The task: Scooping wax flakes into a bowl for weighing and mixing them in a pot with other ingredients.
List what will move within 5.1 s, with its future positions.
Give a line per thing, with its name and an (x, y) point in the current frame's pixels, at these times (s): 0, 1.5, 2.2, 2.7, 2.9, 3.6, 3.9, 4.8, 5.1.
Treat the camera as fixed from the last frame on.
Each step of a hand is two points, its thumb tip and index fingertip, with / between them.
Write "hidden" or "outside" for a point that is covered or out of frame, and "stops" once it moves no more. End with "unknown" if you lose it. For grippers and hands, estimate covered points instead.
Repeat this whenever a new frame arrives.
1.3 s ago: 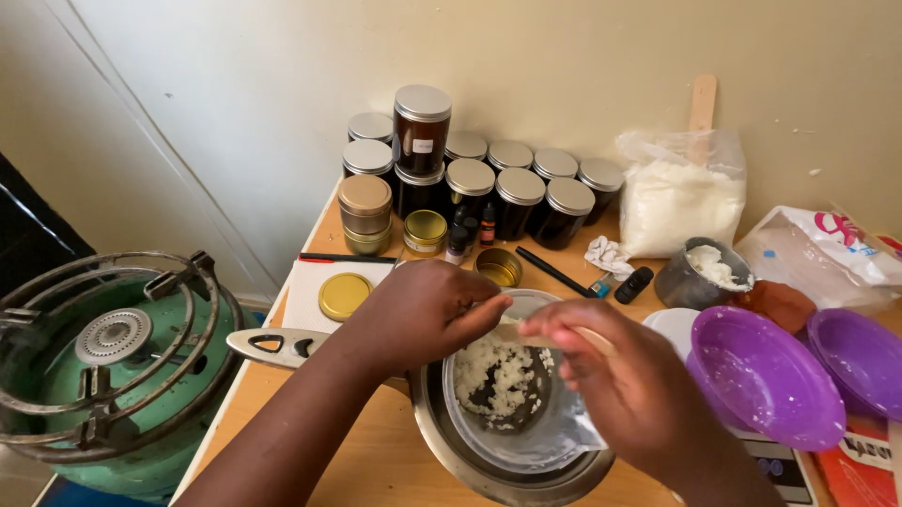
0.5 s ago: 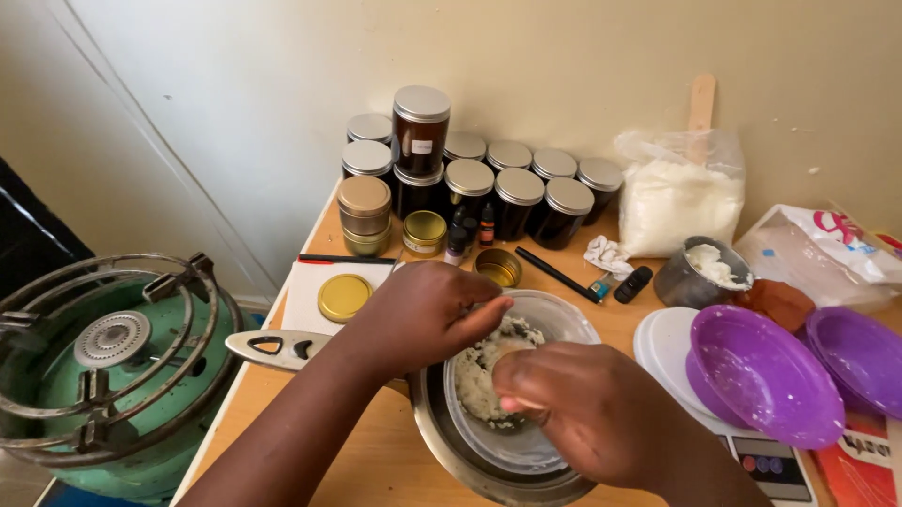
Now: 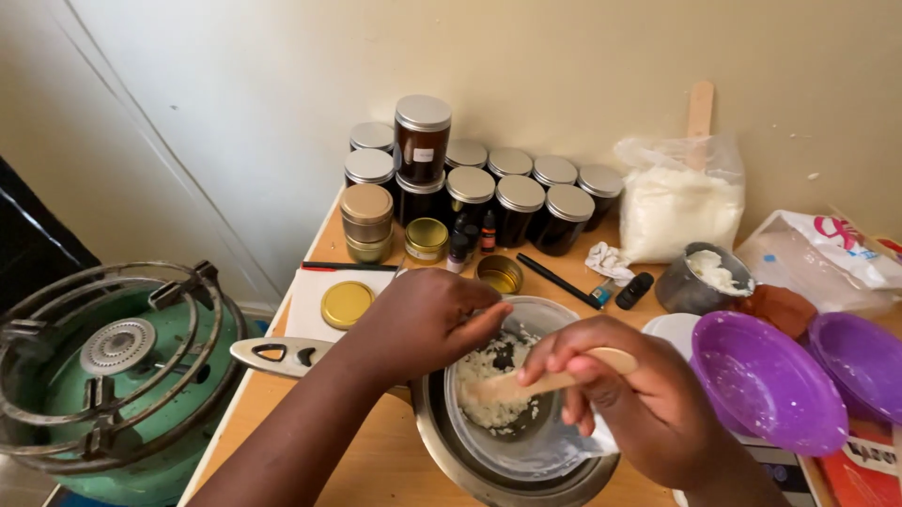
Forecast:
flat wooden stirring stick: (543, 380) (546, 371) (565, 375) (551, 347) (553, 366) (533, 399) (592, 405) (574, 338) (522, 359)
right hand: (581, 364)/(553, 372) (552, 354)/(532, 368) (562, 392)/(534, 386) (570, 373)/(528, 341) (570, 349)/(541, 359) (552, 390)/(525, 396) (586, 419)/(559, 407) (595, 317)/(577, 320) (544, 330)/(520, 349)

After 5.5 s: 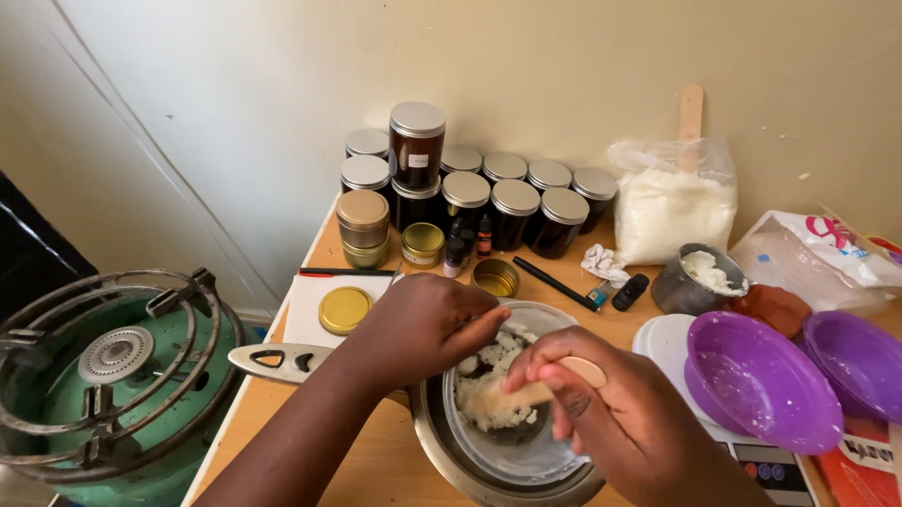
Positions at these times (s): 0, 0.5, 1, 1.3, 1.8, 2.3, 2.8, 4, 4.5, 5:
flat wooden stirring stick: (530, 392) (535, 365) (550, 357) (541, 344) (560, 347) (568, 359) (557, 375) (511, 370) (550, 381) (558, 396)
right hand: (552, 373)/(525, 381) (535, 377)/(496, 362) (532, 359)/(529, 374) (549, 340)/(533, 336) (593, 367)/(561, 356) (614, 386)/(579, 377) (558, 364)/(539, 376) (560, 386)/(529, 380) (546, 378)/(526, 384) (559, 406)/(521, 407)

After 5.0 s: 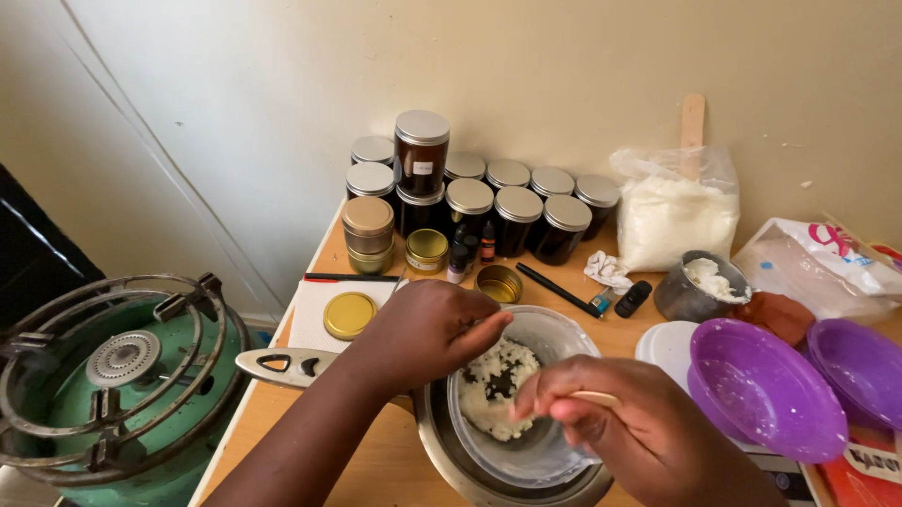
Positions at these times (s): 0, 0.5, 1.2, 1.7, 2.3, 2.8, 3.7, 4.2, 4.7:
flat wooden stirring stick: (561, 401) (544, 365) (606, 329) (715, 305) (692, 322) (710, 306) (684, 371) stops
left hand: (510, 320)/(472, 342) (509, 319)/(484, 342) (508, 321)/(480, 343) (508, 325)/(492, 347) (503, 312)/(468, 342) (506, 318)/(469, 346) (500, 305)/(456, 337) (502, 307)/(463, 338) (501, 310)/(471, 340)
right hand: (562, 411)/(524, 412) (554, 382)/(522, 361) (659, 271)/(638, 288) (828, 247)/(772, 268) (804, 295)/(780, 305) (800, 268)/(794, 266) (771, 391)/(756, 384) (802, 374)/(735, 397) (763, 380)/(732, 390)

